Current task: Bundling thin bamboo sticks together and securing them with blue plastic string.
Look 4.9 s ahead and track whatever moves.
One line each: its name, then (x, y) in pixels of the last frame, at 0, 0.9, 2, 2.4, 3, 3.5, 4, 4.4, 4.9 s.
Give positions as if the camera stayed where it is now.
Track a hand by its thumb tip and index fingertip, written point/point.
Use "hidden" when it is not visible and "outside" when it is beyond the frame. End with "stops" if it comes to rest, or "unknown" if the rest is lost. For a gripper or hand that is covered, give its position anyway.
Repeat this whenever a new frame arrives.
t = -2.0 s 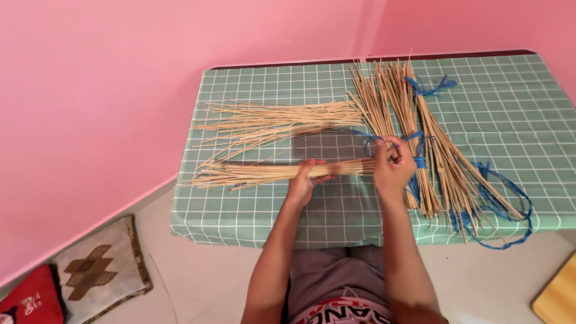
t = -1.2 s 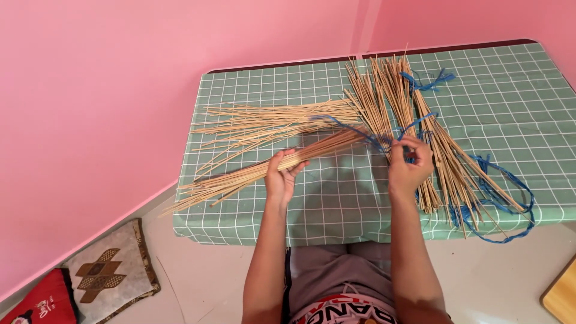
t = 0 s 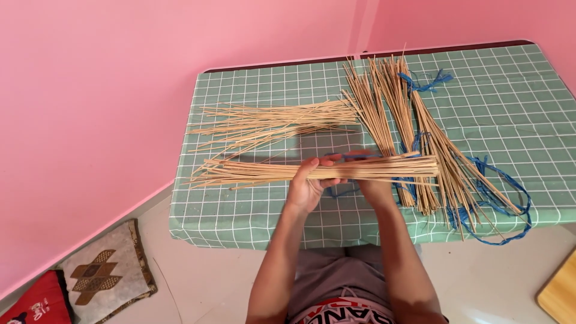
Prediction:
bundle of thin bamboo sticks: (311, 172) (288, 161) (204, 173) (242, 171) (282, 171) (279, 166) (289, 163) (276, 158) (286, 164)
blue plastic string: (353, 162) (344, 181) (307, 199) (291, 185) (318, 175) (320, 153) (313, 163) (317, 149) (335, 170)
left hand: (316, 158)/(327, 163) (290, 143)/(303, 144) (228, 159)/(237, 155) (248, 159)/(260, 160) (306, 154)/(318, 144) (295, 143)/(309, 144) (283, 147)/(300, 151) (289, 138)/(302, 140) (313, 154)/(319, 160)
right hand: (343, 162)/(341, 161) (349, 164)/(350, 164) (478, 149)/(490, 142) (372, 132)/(373, 119) (345, 142)/(349, 145) (368, 149)/(362, 155) (372, 136)/(368, 135) (352, 183)/(348, 177) (373, 146)/(372, 144)

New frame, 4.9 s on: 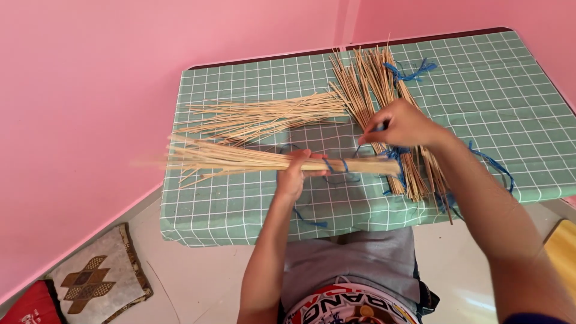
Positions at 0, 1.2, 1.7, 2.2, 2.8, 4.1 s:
bundle of thin bamboo sticks: (281, 162) (295, 172) (301, 176) (303, 170) (295, 161) (275, 153)
blue plastic string: (328, 166) (336, 166) (341, 167) (337, 166) (320, 155) (299, 142)
left hand: (307, 151)/(313, 156) (316, 157)/(327, 160) (338, 161)/(338, 157) (343, 159)/(342, 161) (310, 148)/(309, 153) (285, 135)/(288, 135)
right hand: (365, 140)/(364, 138) (346, 155)/(346, 154) (341, 155)/(344, 160) (335, 155)/(338, 161) (339, 164)/(353, 139) (358, 162)/(353, 165)

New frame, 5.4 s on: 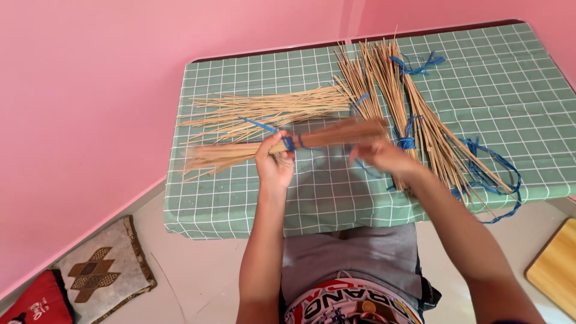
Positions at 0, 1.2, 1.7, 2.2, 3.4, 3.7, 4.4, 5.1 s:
bundle of thin bamboo sticks: (279, 146) (259, 152) (278, 152) (278, 155) (277, 161) (278, 165) (287, 170) (293, 169)
blue plastic string: (291, 143) (319, 144) (316, 151) (327, 151) (348, 156) (344, 157) (342, 161) (349, 160)
left hand: (276, 132)/(279, 132) (305, 135)/(304, 136) (294, 140)/(290, 143) (313, 140)/(309, 142) (343, 160)/(342, 145) (343, 165)/(340, 147) (353, 171)/(345, 156) (344, 155)/(346, 151)
right hand: (357, 153)/(349, 157) (339, 179)/(339, 177) (354, 173)/(352, 124) (372, 138)/(362, 139) (372, 144)/(363, 146) (368, 143)/(360, 146) (366, 146)/(358, 147) (371, 146)/(361, 148)

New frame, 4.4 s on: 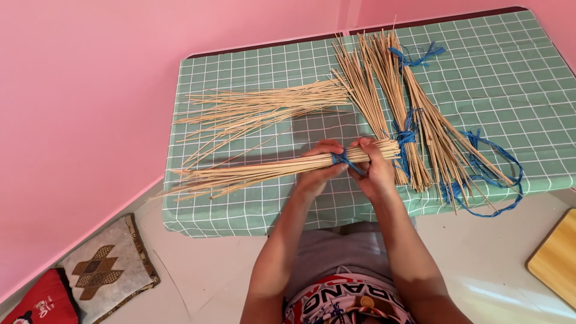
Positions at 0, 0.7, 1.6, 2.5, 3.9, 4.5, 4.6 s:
bundle of thin bamboo sticks: (284, 167) (290, 166) (285, 162) (286, 155) (277, 159) (267, 149) (268, 147)
blue plastic string: (340, 157) (348, 156) (346, 155) (338, 145) (344, 156) (326, 141) (323, 139)
left hand: (351, 168)/(343, 152) (342, 152)/(344, 147) (339, 148)/(339, 149) (327, 136)/(326, 137) (338, 148)/(345, 146) (316, 130)/(320, 128) (313, 126)/(319, 125)
right hand: (364, 141)/(356, 143) (369, 142)/(360, 144) (366, 139)/(355, 141) (346, 166)/(353, 156) (352, 138)/(351, 135) (340, 169)/(343, 148) (343, 172)/(347, 155)

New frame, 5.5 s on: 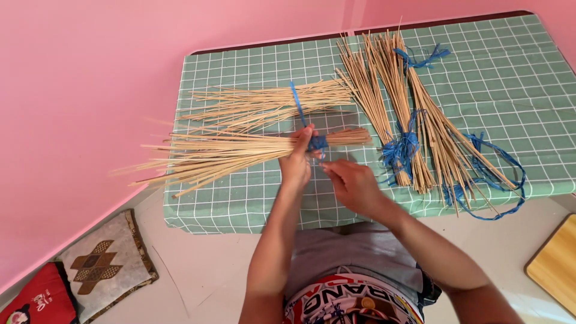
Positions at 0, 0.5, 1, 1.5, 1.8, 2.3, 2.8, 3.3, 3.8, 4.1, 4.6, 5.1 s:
bundle of thin bamboo sticks: (261, 148) (273, 159) (291, 169) (301, 160) (309, 154) (302, 160) (299, 165) (290, 163) (281, 164) (279, 163) (285, 162) (295, 161)
blue plastic string: (318, 142) (326, 158) (340, 159) (355, 157) (370, 154) (358, 163) (347, 164) (343, 162) (333, 162) (336, 163) (342, 165) (351, 162)
left hand: (306, 129)/(308, 128) (312, 150)/(310, 145) (334, 162)/(341, 159) (325, 158)/(329, 132) (250, 148)/(257, 134) (239, 145)/(253, 161) (260, 153)/(269, 171) (248, 154)/(258, 170) (257, 154)/(267, 170) (260, 154)/(271, 170) (271, 154)/(276, 168) (291, 153)/(298, 164)
right hand: (324, 171)/(320, 173) (355, 146)/(347, 128) (347, 156)/(342, 146) (372, 134)/(362, 143) (386, 133)/(375, 142) (360, 154)/(363, 152) (354, 154)/(357, 158) (428, 152)/(364, 144) (398, 144)/(350, 147) (412, 149)/(357, 141) (353, 163)/(350, 152) (359, 159)/(352, 148)

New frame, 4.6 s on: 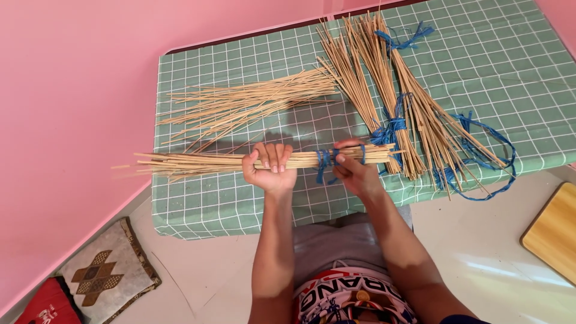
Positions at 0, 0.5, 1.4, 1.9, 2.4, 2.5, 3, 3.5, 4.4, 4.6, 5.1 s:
bundle of thin bamboo sticks: (268, 161) (278, 160) (274, 156) (264, 160) (266, 162) (264, 162) (274, 156) (260, 151) (249, 157) stops
blue plastic string: (327, 159) (336, 156) (323, 141) (321, 144) (323, 147) (321, 146) (324, 145) (302, 128) (311, 154) (303, 128) (310, 153)
left hand: (253, 154)/(260, 168) (273, 152)/(281, 163) (294, 142)/(296, 139) (295, 144)/(297, 140) (296, 147)/(299, 143) (293, 147)/(297, 144) (298, 142)/(300, 141) (278, 131)/(278, 129) (281, 145)/(278, 147) (278, 128)/(278, 129) (278, 143)/(280, 145)
right hand: (338, 156)/(334, 145) (344, 152)/(337, 141) (353, 145)/(359, 143) (341, 139)/(346, 134) (350, 140)/(349, 136) (355, 137)/(352, 132) (367, 126)/(364, 125) (316, 153)/(317, 157) (355, 117)/(357, 120) (340, 144)/(328, 140) (352, 111)/(350, 108)

